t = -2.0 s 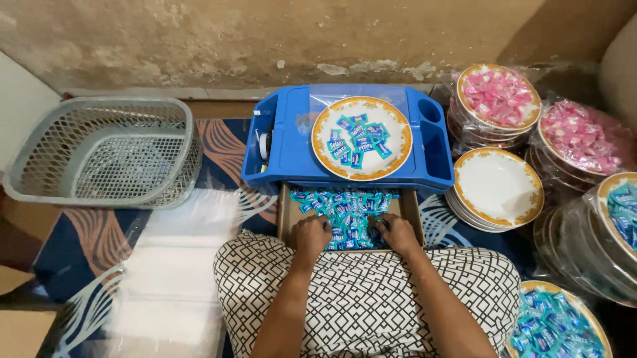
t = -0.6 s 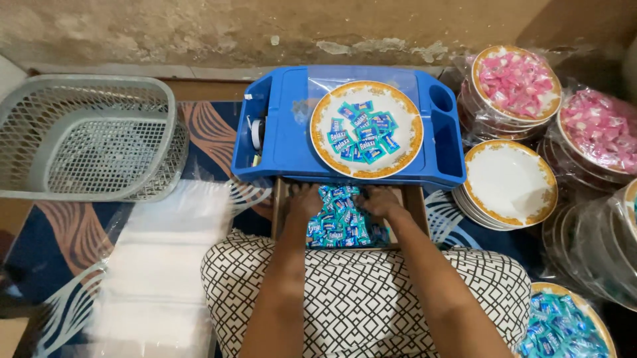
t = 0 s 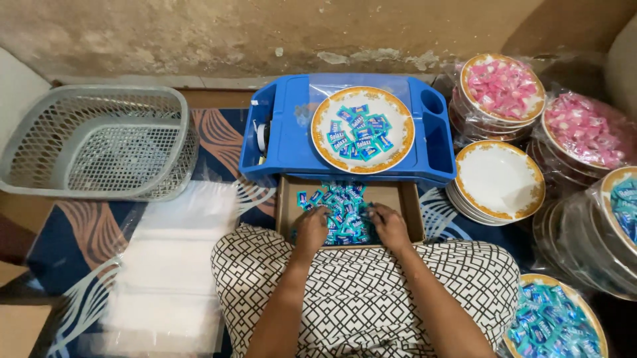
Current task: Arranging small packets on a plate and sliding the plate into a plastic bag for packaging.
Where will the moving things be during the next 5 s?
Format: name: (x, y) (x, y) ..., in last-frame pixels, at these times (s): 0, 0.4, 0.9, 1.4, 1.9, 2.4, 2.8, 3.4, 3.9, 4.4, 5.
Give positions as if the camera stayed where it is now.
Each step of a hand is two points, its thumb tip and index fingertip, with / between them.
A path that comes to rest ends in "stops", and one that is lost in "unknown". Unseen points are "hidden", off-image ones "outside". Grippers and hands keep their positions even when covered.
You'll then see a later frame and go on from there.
small bunch of teal candy packets: (324, 215) (315, 208) (341, 158) hidden hidden hidden hidden hidden hidden hidden hidden
small bunch of teal candy packets: (370, 212) (389, 207) (399, 165) hidden hidden hidden hidden hidden hidden hidden hidden
small bunch of teal candy packets: hidden hidden hidden hidden (318, 216) (311, 208) (346, 145) hidden hidden hidden hidden
small bunch of teal candy packets: hidden hidden hidden hidden (385, 216) (390, 218) (391, 165) hidden hidden hidden hidden
small bunch of teal candy packets: hidden hidden hidden hidden hidden hidden hidden hidden hidden (375, 222) (386, 210)
left hand: (324, 218)/(330, 213) (316, 206)/(319, 199) (336, 163)/(342, 153) (326, 233)/(329, 221) (321, 225)/(321, 216) (315, 204)/(315, 202) (349, 146)/(350, 133) (314, 203)/(318, 196) (321, 219)/(321, 207) (319, 231)/(324, 219) (319, 216)/(325, 211)
right hand: (370, 212)/(367, 210) (383, 203)/(384, 200) (403, 169)/(396, 158) (379, 235)/(375, 227) (386, 227)/(385, 205) (383, 217)/(384, 212) (389, 167)/(386, 161) (361, 151)/(356, 141) (378, 167)/(369, 169) (373, 233)/(372, 216) (382, 215)/(383, 205)

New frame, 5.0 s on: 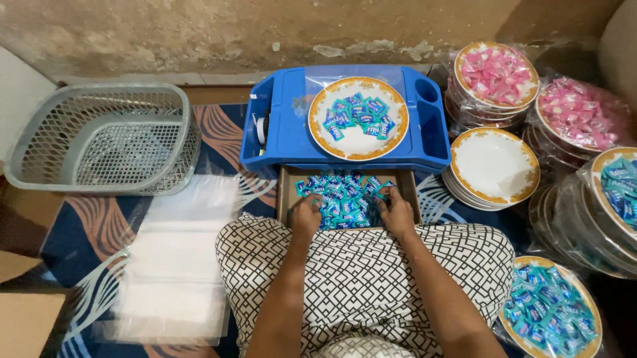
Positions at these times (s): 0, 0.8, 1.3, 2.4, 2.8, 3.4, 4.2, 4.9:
small bunch of teal candy packets: hidden hidden hidden (314, 202) (351, 136) hidden hidden hidden
small bunch of teal candy packets: hidden hidden hidden (381, 201) (383, 140) hidden hidden hidden
left hand: (318, 205)/(323, 200) (312, 165)/(318, 146) (320, 221)/(318, 207) (313, 203)/(319, 199) (349, 144)/(358, 133) (319, 216)/(313, 200) (318, 204)/(324, 199) (310, 193)/(309, 180)
right hand: (378, 203)/(380, 193) (402, 167)/(392, 165) (381, 224)/(379, 206) (381, 205)/(380, 197) (386, 146)/(383, 134) (381, 219)/(381, 207) (381, 197)/(381, 188) (386, 193)/(382, 186)

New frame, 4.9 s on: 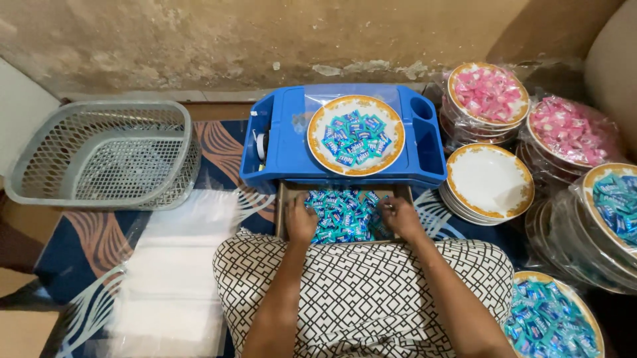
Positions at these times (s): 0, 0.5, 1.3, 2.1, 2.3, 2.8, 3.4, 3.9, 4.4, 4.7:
small bunch of teal candy packets: hidden (319, 229) (350, 148) hidden hidden hidden hidden hidden hidden hidden
small bunch of teal candy packets: hidden (374, 230) (373, 150) hidden hidden hidden hidden hidden hidden hidden
small bunch of teal candy packets: hidden hidden hidden hidden hidden hidden (316, 218) (311, 215) (344, 152) hidden
small bunch of teal candy packets: hidden hidden hidden hidden hidden hidden (372, 219) (375, 215) (367, 156) hidden
left hand: (308, 208)/(307, 196) (318, 235)/(319, 230) (344, 151)/(360, 138) (310, 212)/(316, 208) (312, 216)/(316, 212) (320, 231)/(320, 216) (318, 225)/(319, 214) (311, 219)/(314, 213) (346, 163)/(354, 141) (311, 169)/(316, 158)
right hand: (383, 209)/(379, 201) (377, 234)/(372, 231) (379, 155)/(373, 147) (343, 157)/(339, 148) (352, 151)/(342, 139) (373, 232)/(370, 208) (369, 221)/(371, 219) (375, 218)/(373, 213) (376, 156)/(372, 148) (390, 179)/(380, 176)

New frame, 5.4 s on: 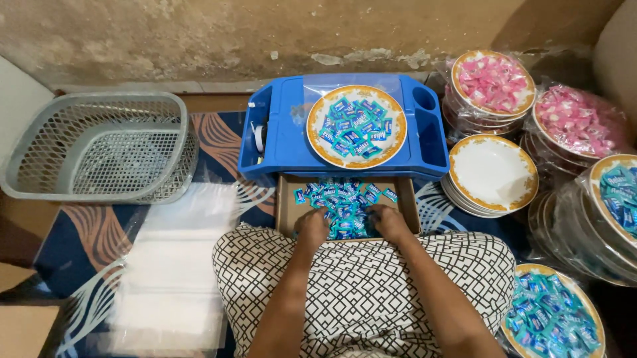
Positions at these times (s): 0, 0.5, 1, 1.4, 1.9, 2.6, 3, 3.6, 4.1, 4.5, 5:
small bunch of teal candy packets: (325, 217) (320, 209) (341, 158) hidden hidden hidden hidden hidden hidden hidden hidden
small bunch of teal candy packets: (370, 215) (376, 207) (387, 162) hidden hidden hidden hidden hidden hidden hidden hidden
small bunch of teal candy packets: hidden hidden hidden hidden hidden (316, 203) (344, 136) hidden hidden hidden hidden
small bunch of teal candy packets: hidden hidden hidden hidden hidden (384, 202) (372, 145) hidden hidden hidden hidden
left hand: (327, 221)/(329, 211) (319, 215)/(316, 204) (336, 167)/(352, 159) (310, 183)/(318, 171) (324, 228)/(326, 225) (317, 214)/(324, 197) (337, 145)/(350, 125) (314, 212)/(318, 201) (324, 231)/(327, 219) (319, 221)/(322, 215) (314, 215)/(315, 204)
right hand: (370, 219)/(365, 211) (370, 208)/(371, 202) (390, 163)/(385, 154) (394, 179)/(384, 175) (376, 232)/(371, 221) (389, 199)/(381, 188) (379, 149)/(367, 138) (374, 167)/(368, 170) (369, 231)/(363, 216) (378, 210)/(375, 203) (388, 209)/(382, 196)

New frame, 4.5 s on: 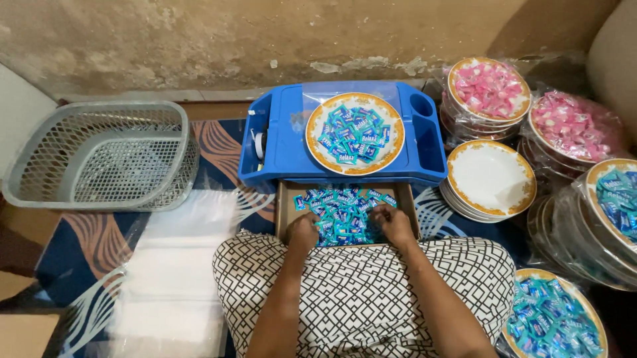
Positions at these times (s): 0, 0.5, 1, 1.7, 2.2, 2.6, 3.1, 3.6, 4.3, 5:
small bunch of teal candy packets: (317, 223) (309, 216) (331, 151) hidden hidden hidden hidden hidden hidden hidden
small bunch of teal candy packets: (375, 215) (386, 209) (388, 150) hidden hidden hidden hidden hidden hidden hidden
small bunch of teal candy packets: hidden hidden hidden hidden (310, 218) (343, 156) hidden hidden hidden hidden
small bunch of teal candy packets: hidden hidden hidden hidden (385, 208) (386, 156) hidden hidden hidden hidden
small bunch of teal candy packets: hidden hidden hidden hidden hidden hidden hidden hidden (322, 224) (338, 152)
small bunch of teal candy packets: hidden hidden hidden hidden hidden hidden hidden hidden (371, 222) (377, 153)
left hand: (317, 228)/(321, 221) (313, 222)/(314, 211) (334, 154)/(334, 142) (320, 235)/(323, 226) (318, 219)/(314, 219) (338, 160)/(349, 148) (314, 197)/(320, 187) (326, 230)/(326, 211) (328, 226)/(323, 226) (340, 154)/(344, 146)
right hand: (376, 216)/(373, 209) (386, 214)/(380, 202) (394, 157)/(382, 145) (380, 236)/(375, 227) (385, 213)/(381, 205) (388, 160)/(383, 148) (356, 166)/(347, 145) (367, 222)/(360, 212) (367, 225)/(366, 219) (380, 163)/(372, 145)

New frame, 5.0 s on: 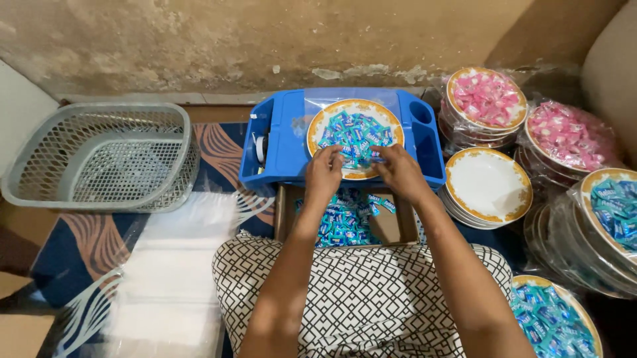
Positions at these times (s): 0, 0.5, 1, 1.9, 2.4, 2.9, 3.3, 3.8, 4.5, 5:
small bunch of teal candy packets: hidden hidden (329, 218) (306, 209) hidden hidden hidden hidden hidden hidden
small bunch of teal candy packets: hidden hidden (364, 220) (379, 209) hidden hidden hidden hidden hidden hidden
left hand: (340, 157)/(343, 149) (329, 244)/(316, 228) (335, 226)/(338, 212) (314, 209)/(315, 200) (320, 169)/(325, 158) (315, 226)/(315, 211) (316, 232)/(315, 218) (313, 219)/(314, 217) (309, 204)/(311, 196) (320, 235)/(323, 228)
right hand: (378, 167)/(371, 149) (364, 235)/(374, 227) (364, 229)/(360, 218) (373, 210)/(373, 215) (388, 173)/(387, 167) (370, 235)/(369, 215) (373, 234)/(370, 218) (379, 220)/(374, 210) (381, 208)/(378, 203) (370, 237)/(367, 224)

